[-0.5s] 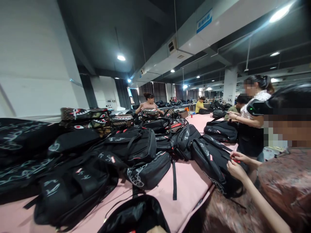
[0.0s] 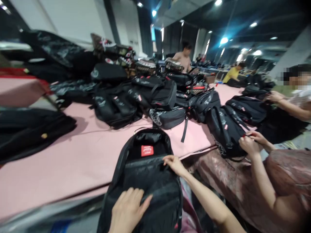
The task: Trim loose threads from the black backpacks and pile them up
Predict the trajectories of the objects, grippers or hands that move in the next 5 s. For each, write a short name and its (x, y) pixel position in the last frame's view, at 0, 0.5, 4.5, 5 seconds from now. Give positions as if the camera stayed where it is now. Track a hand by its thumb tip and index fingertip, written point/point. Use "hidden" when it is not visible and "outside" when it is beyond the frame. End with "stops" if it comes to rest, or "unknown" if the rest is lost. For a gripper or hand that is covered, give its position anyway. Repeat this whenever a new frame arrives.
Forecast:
black backpack with white Success print: (145, 188) (142, 183) (114, 167) (111, 178)
left hand: (147, 200)/(142, 203) (147, 192)/(143, 197) (145, 173)/(149, 172) (145, 179)/(150, 176)
right hand: (166, 162)/(163, 164) (175, 131)/(171, 124) (230, 128)/(227, 127) (189, 149)/(185, 150)

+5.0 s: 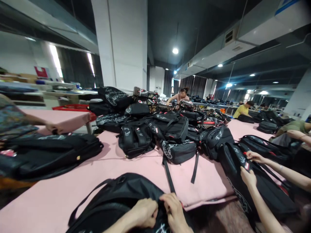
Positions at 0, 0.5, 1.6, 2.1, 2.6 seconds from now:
black backpack with white Success print: (124, 207) outside (149, 227) (152, 203) (160, 205)
left hand: (152, 219)/(156, 218) (154, 221)/(155, 222) (104, 187)/(101, 195) (140, 164)/(135, 170) (148, 168)/(142, 175)
right hand: (201, 188)/(196, 188) (169, 206)/(160, 200) (186, 194)/(183, 194) (195, 201)/(193, 200) (166, 171)/(159, 168)

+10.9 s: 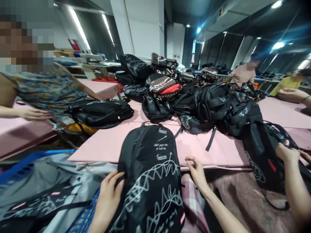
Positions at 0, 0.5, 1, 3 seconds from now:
black backpack with white Success print: (148, 184) (153, 177) (170, 170) (177, 154)
left hand: (122, 180)/(124, 174) (120, 186)/(130, 181) (142, 154)/(143, 147) unknown
right hand: (188, 162)/(186, 160) (188, 171)/(183, 173) (167, 216)/(168, 200) (183, 201)/(181, 185)

